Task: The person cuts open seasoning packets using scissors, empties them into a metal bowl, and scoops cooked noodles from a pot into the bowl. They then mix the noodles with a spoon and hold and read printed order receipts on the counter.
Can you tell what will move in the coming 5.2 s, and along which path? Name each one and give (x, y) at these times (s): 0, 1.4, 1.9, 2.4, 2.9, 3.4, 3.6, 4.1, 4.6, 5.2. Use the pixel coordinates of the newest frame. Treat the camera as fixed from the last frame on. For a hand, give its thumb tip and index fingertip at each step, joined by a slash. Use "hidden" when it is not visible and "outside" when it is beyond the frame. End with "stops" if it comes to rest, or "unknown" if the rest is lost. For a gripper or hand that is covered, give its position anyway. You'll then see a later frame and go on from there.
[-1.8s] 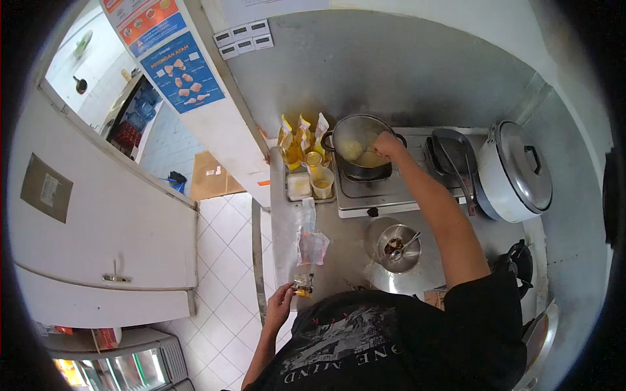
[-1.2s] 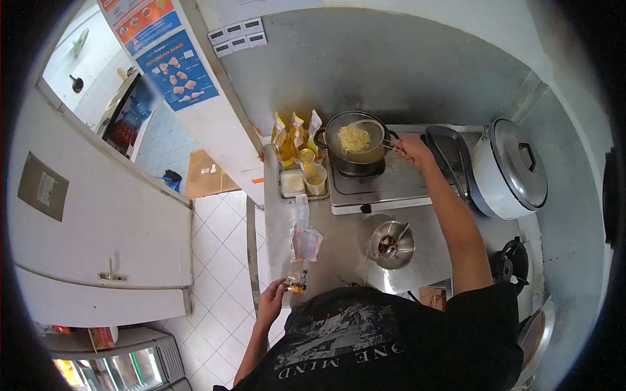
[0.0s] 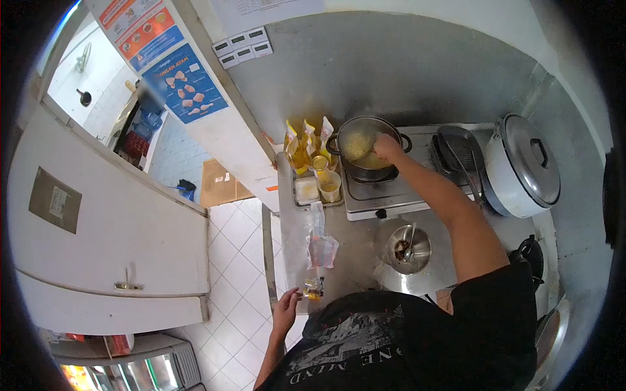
wire mesh strainer: (358, 145) (377, 141) (372, 145) (421, 185) (408, 259) (409, 258) (419, 249) (367, 153) (356, 149) (379, 142)
cooked yellow noodles: (357, 145) (376, 135) (371, 137) (415, 177) (406, 261) stops
left hand: (296, 295)/(298, 289) (302, 305)/(303, 298) (304, 309)/(306, 302) (310, 315)/(311, 308) (314, 311)/(316, 305) (311, 315)/(313, 309) (308, 316)/(309, 309) (295, 325)/(297, 319) (284, 326)/(286, 319) (287, 316)/(289, 315)
right hand: (379, 150)/(383, 153) (410, 155)/(407, 161) (409, 158)/(408, 169) (462, 209)/(456, 212) (442, 277)/(440, 271) (442, 286)/(439, 280) (447, 276)/(445, 270) (395, 138)/(392, 134) (380, 147)/(379, 153) (423, 162)/(419, 161)

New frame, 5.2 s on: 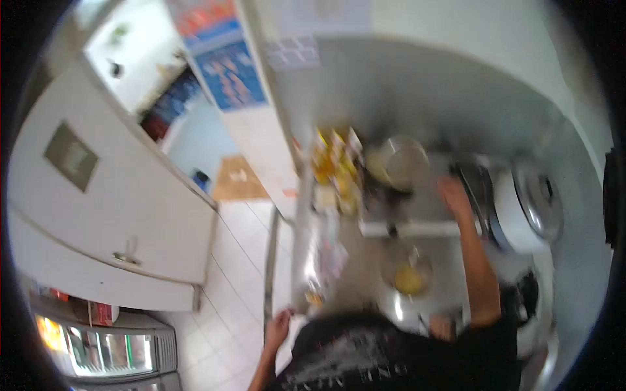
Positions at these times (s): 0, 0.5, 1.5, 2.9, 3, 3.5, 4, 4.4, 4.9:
wire mesh strainer: (403, 162) (415, 271) (412, 275) (416, 276) (431, 259) (436, 194) stops
metal spoon: (414, 257) (414, 257) (414, 257) (414, 257) (414, 257) (414, 257) (414, 257) (414, 257) (430, 266)
left hand: (288, 314)/(290, 313) (313, 309)/(317, 304) (307, 306)/(307, 302) (303, 303)/(306, 298) (300, 301)/(303, 296) (325, 291)/(326, 287) (386, 249)/(384, 255) (398, 236)/(389, 239) (402, 293)/(395, 287)
right hand: (440, 186)/(437, 185) (431, 282)/(434, 274) (435, 320)/(435, 317) (438, 311)/(440, 304) (443, 296)/(446, 289) (443, 238)/(447, 228) (422, 253)/(420, 249) (435, 263)/(435, 258) (437, 268)/(435, 265)

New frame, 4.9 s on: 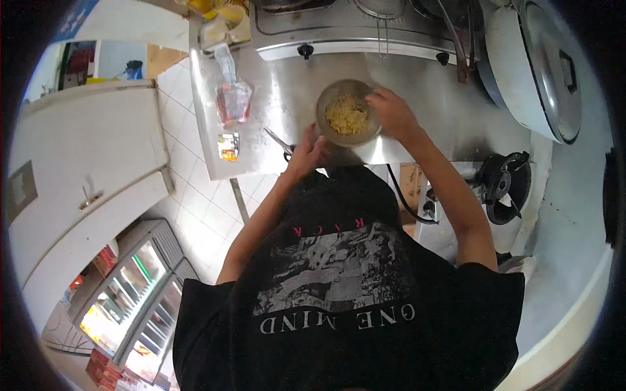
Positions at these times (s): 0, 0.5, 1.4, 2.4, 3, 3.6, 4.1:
metal mixing bowl: (348, 112) (352, 123) (287, 269) (251, 353) (261, 371) (267, 382) outside
cooked yellow noodles: (346, 114) (344, 122) (291, 259) (253, 349) (261, 367) (267, 379) (286, 390)
metal spoon: (366, 101) (375, 117) (285, 281) (243, 357) (254, 374) (264, 385) outside
left hand: (323, 139)/(316, 128) (324, 137)/(318, 117) (257, 269)/(272, 258) (248, 359)/(255, 360) (263, 378)/(266, 378) (268, 388)/(270, 387) outside
right hand: (376, 105)/(372, 99) (383, 128)/(387, 126) (280, 293)/(282, 292) (238, 360)/(239, 359) (249, 376)/(250, 375) (261, 387)/(262, 386) outside

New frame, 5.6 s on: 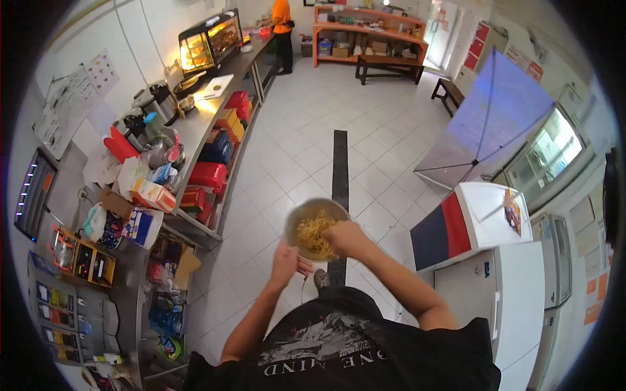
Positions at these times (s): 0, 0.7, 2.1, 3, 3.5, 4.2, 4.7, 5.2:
metal mixing bowl: (319, 229) (245, 89) (212, 62) (199, 84) (203, 71) stops
cooked yellow noodles: (317, 236) (246, 93) (215, 63) (199, 86) (203, 73) stops
metal spoon: hidden (253, 94) (221, 63) (199, 76) (199, 76) (199, 76) (199, 76) hidden
left hand: (299, 246)/(298, 233) (236, 101)/(237, 100) (212, 68)/(209, 72) (204, 85)/(204, 90) (213, 51)/(213, 53) (208, 20)/(207, 21) stops
right hand: (336, 239)/(335, 236) (258, 95)/(258, 96) (223, 62)/(223, 63) (232, 64)/(233, 66) (258, 67)/(261, 67) (213, 25)/(214, 24) stops

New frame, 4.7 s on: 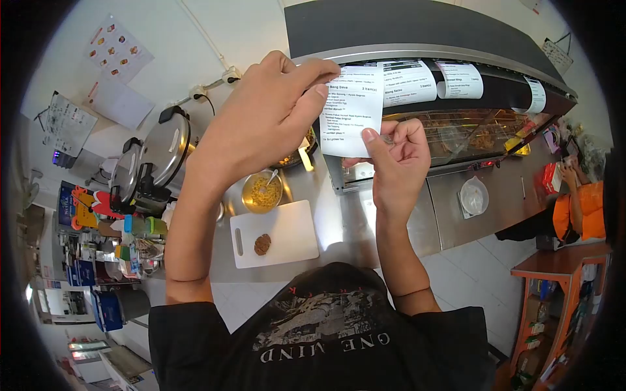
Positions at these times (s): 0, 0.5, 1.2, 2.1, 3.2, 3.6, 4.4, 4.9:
printed order receipt: (351, 108) (356, 109) (363, 105) (370, 91) stops
printed order receipt: (409, 82) (409, 82) (409, 82) (408, 88) (412, 105) stops
left hand: (315, 87)/(327, 75) (337, 88)/(340, 76) (350, 103)/(342, 82) (371, 106)/(375, 68) (359, 114)/(366, 74) stops
right hand: (371, 130)/(393, 136) (370, 130)/(393, 141) (374, 131)/(395, 137) (420, 102)/(442, 99) (430, 117)/(441, 118) (428, 128)/(439, 130) (425, 132)/(434, 132) (424, 132)/(433, 132)

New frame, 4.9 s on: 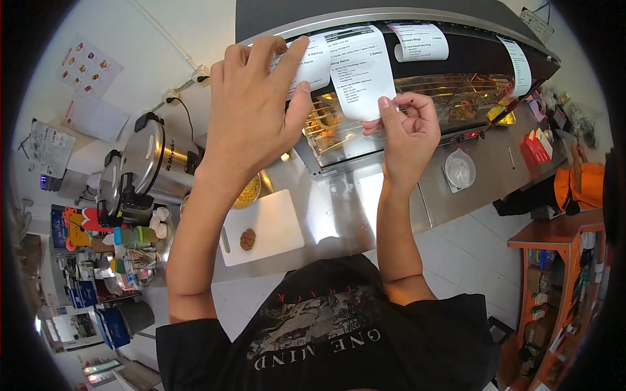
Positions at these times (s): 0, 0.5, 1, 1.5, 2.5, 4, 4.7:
printed order receipt: (362, 70) (362, 71) (361, 54) (361, 54) (365, 78) (364, 76) (364, 73)
right hand: (384, 100)/(394, 99) (382, 100)/(392, 100) (368, 150)/(372, 147) (390, 89)/(417, 80) (380, 90)/(405, 81) (380, 89)/(402, 85) (380, 91)/(400, 85)

